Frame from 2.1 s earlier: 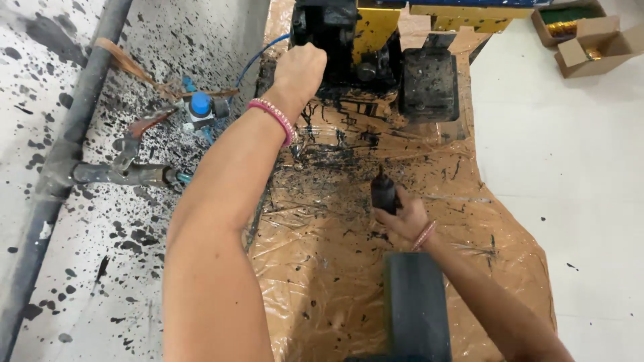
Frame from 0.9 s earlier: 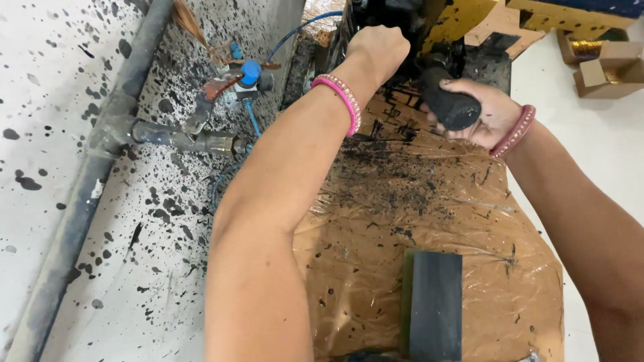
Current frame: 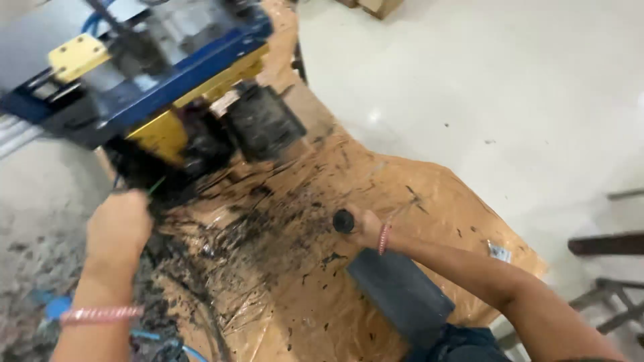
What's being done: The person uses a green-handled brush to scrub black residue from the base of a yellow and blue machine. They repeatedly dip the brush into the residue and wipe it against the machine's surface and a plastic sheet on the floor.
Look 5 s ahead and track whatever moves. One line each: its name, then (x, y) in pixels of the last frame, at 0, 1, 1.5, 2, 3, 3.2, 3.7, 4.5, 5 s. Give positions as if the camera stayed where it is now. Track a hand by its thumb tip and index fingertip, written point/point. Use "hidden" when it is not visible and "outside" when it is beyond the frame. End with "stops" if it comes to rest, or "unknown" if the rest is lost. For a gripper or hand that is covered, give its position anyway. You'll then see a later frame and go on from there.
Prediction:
black squeeze bottle: (344, 220) (342, 240) stops
green-handled brush: (156, 186) hidden hidden (171, 175) (134, 179) (136, 200) (147, 194) hidden hidden
left hand: (142, 212)/(143, 208) (143, 167)/(147, 170) (151, 154)/(155, 156) (145, 191)/(147, 197) (116, 204)/(114, 204) (108, 228)/(109, 223) (124, 217)/(127, 213) (145, 176)/(145, 179) (133, 183)/(136, 189)
right hand: (341, 234)/(339, 212) (372, 212)/(366, 193) (368, 215)/(364, 197) (366, 216)/(363, 197) (361, 231)/(360, 214) (361, 230)/(359, 215) (358, 232)/(365, 232) stops

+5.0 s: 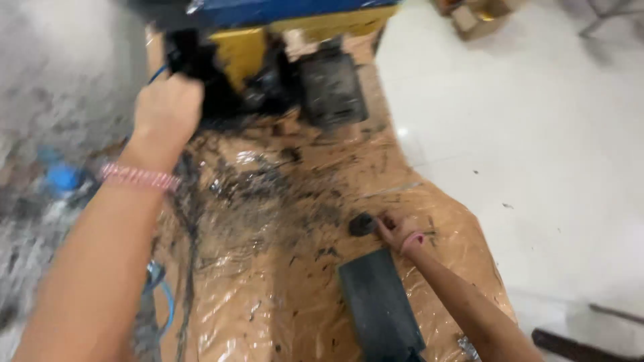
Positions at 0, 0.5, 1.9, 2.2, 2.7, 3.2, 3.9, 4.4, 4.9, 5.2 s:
left hand: (187, 96)/(187, 103) (183, 102)/(178, 107) (186, 106)/(184, 109) (203, 103)/(203, 108) (197, 92)/(200, 95) (201, 108)/(205, 109) (212, 95)/(216, 96) (211, 73)/(215, 74) (205, 76)/(207, 76) (209, 69)/(212, 69)

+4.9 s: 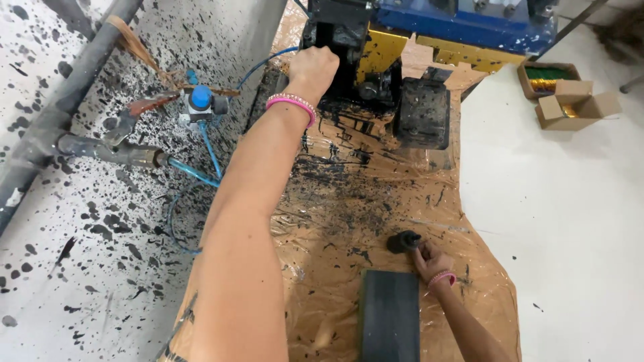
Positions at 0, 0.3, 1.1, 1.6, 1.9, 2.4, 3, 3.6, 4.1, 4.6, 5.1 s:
green-handled brush: hidden hidden hidden hidden hidden hidden (322, 83) (328, 105) (315, 96) (329, 96) (327, 99)
left hand: (323, 67)/(323, 68) (328, 63)/(330, 64) (325, 73)/(324, 77) (307, 94)/(299, 97) (318, 95)/(313, 99) (318, 91)/(318, 94) (314, 89)/(315, 92) (337, 121)/(346, 117) (295, 233)/(300, 225) (272, 282)/(273, 275) (271, 285)/(272, 278)
right hand: (415, 248)/(421, 251) (412, 247)/(419, 250) (413, 251)/(419, 254) (407, 254)/(415, 259) (410, 255)/(416, 259) (407, 255)/(414, 258) (455, 224)/(449, 229) (335, 138)/(334, 124) (339, 110)/(333, 97) (351, 112)/(347, 99) (352, 113)/(343, 100)

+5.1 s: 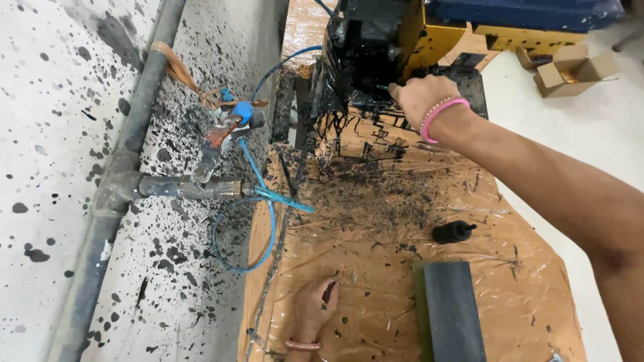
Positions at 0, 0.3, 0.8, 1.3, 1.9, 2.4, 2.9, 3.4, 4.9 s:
green-handled brush: (382, 87) (387, 90) (395, 95) (403, 101) hidden hidden hidden (383, 85) hidden
right hand: (413, 99)/(398, 88) (395, 100)/(392, 88) (386, 70)/(389, 71) (429, 109)/(428, 104) (402, 97)/(405, 87) (407, 84)/(414, 82) (405, 89)/(408, 86) (413, 100)/(405, 85) (385, 81)/(390, 81)

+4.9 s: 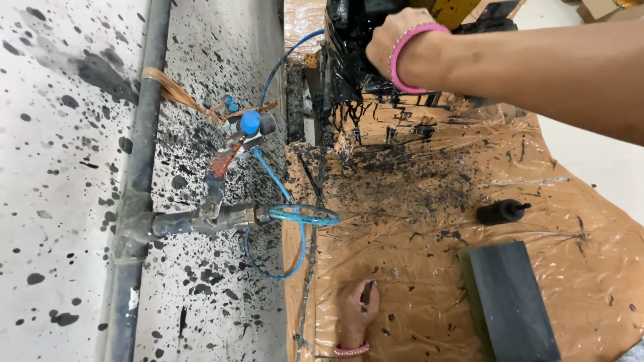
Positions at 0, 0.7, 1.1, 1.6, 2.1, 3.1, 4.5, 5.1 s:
right hand: (395, 60)/(402, 59) (407, 62)/(412, 60) (420, 57)/(428, 53) (400, 54)/(408, 49) (407, 70)/(413, 59) (424, 67)/(432, 67) (464, 94)/(432, 73) (456, 85)/(443, 79)

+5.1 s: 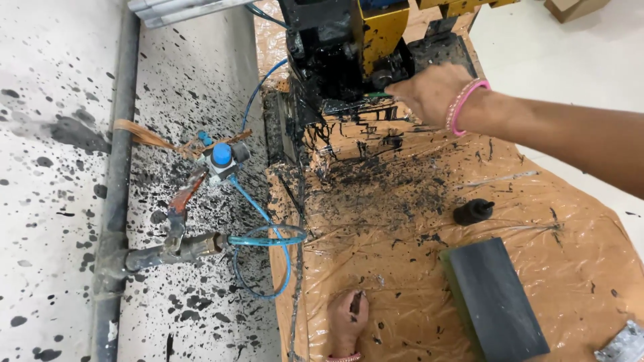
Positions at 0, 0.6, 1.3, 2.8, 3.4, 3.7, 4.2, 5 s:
green-handled brush: (375, 96) (362, 96) hidden (383, 100) (382, 99) (380, 100) (374, 102) (360, 106)
right hand: (399, 95)/(390, 90) (398, 105)/(380, 87) (407, 87)/(414, 79) (408, 96)/(401, 97) (406, 97)/(398, 98) (404, 97)/(394, 98) (394, 102)/(388, 100) (382, 108)/(376, 105)

